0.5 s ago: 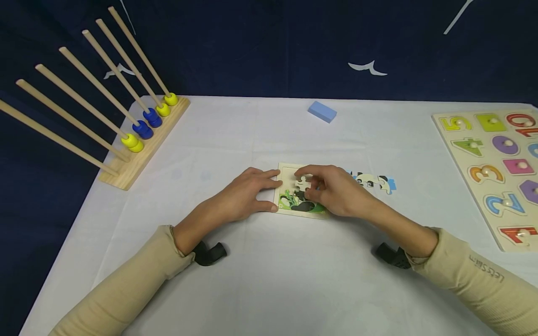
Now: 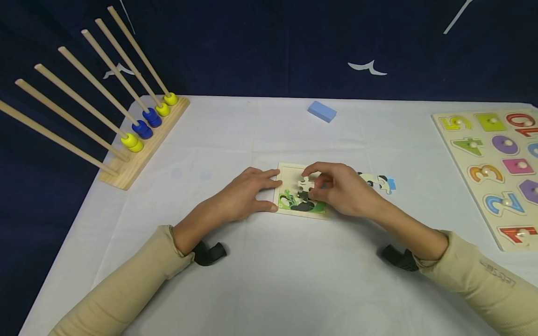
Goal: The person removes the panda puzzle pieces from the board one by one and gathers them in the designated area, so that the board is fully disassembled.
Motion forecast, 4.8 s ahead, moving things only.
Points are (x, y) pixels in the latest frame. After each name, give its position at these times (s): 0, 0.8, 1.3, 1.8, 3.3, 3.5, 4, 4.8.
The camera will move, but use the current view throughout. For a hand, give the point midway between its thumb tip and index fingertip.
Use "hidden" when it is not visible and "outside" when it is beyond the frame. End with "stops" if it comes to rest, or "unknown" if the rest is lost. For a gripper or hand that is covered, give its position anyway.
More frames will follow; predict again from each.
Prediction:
black-and-white panda torso puzzle piece: (305, 189) (329, 191) (348, 195) (367, 201) stops
right hand: (312, 187) (336, 190) (356, 193) (375, 199) (376, 196) (374, 196) (351, 196) (319, 195)

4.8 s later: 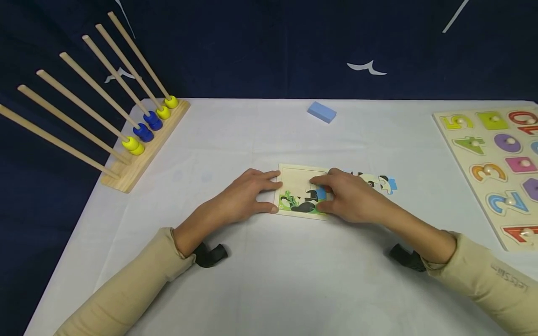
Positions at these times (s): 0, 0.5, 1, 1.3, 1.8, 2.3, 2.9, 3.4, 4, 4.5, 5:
blue puzzle piece with black panda arm: (318, 194) (318, 193) (318, 193) (318, 192) (319, 191) (332, 192) (354, 198) (383, 201) (398, 202) (395, 202) (394, 202)
right hand: (320, 196) (320, 197) (323, 193) (324, 193) (325, 191) (337, 193) (357, 203) (387, 204) (404, 204) (399, 206) (398, 205)

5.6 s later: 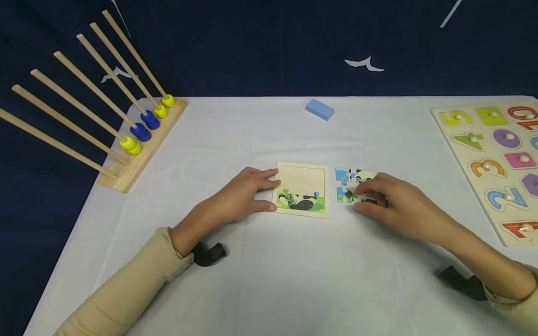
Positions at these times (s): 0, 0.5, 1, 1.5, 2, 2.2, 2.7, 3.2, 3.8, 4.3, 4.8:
green corner puzzle piece with panda foot: (284, 202) (284, 202) (285, 200) (286, 199) (286, 199) (285, 199) (285, 199) (285, 199) (286, 196) (307, 201) (334, 210)
right hand: (360, 202) (305, 201) (292, 199) (294, 199) (296, 198) (295, 197) (297, 195) (297, 194) (298, 193) (319, 196) (345, 205)

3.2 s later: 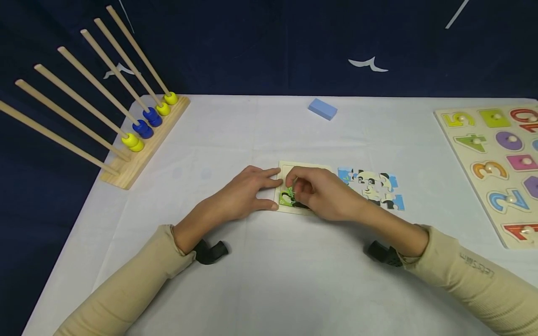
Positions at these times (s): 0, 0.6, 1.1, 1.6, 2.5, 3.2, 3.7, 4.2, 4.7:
green corner puzzle piece with panda foot: (288, 198) (289, 196) (310, 201) (337, 210) (348, 217) stops
right hand: (300, 193) (301, 192) (322, 196) (348, 205) (359, 212) (357, 212) (360, 209) (343, 206) (314, 207)

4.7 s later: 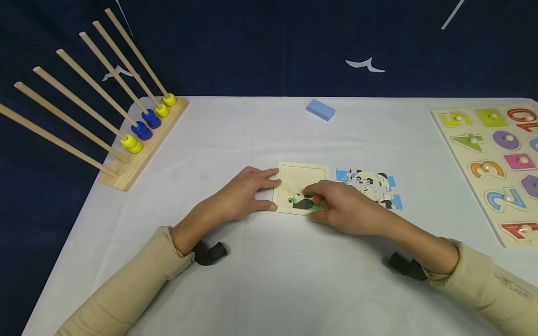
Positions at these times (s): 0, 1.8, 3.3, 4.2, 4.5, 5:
dark panda leg edge puzzle piece: (302, 203) (301, 203) (321, 204) (369, 221) stops
right hand: (313, 207) (318, 204) (337, 204) (382, 219) stops

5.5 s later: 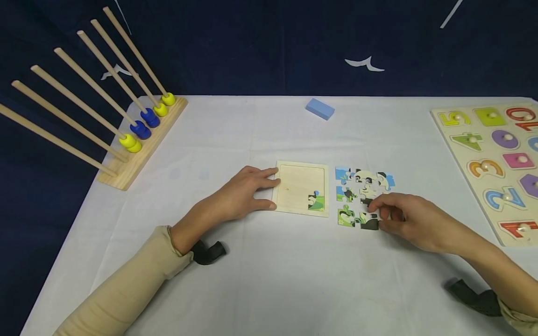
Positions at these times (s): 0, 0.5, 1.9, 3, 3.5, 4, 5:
green corner puzzle piece with blue tab: (316, 202) (316, 202) (317, 201) (317, 202) (323, 205) (349, 210) (398, 223)
right hand: (381, 219) (367, 214) (323, 203) (325, 199) (331, 202) (356, 205) (403, 219)

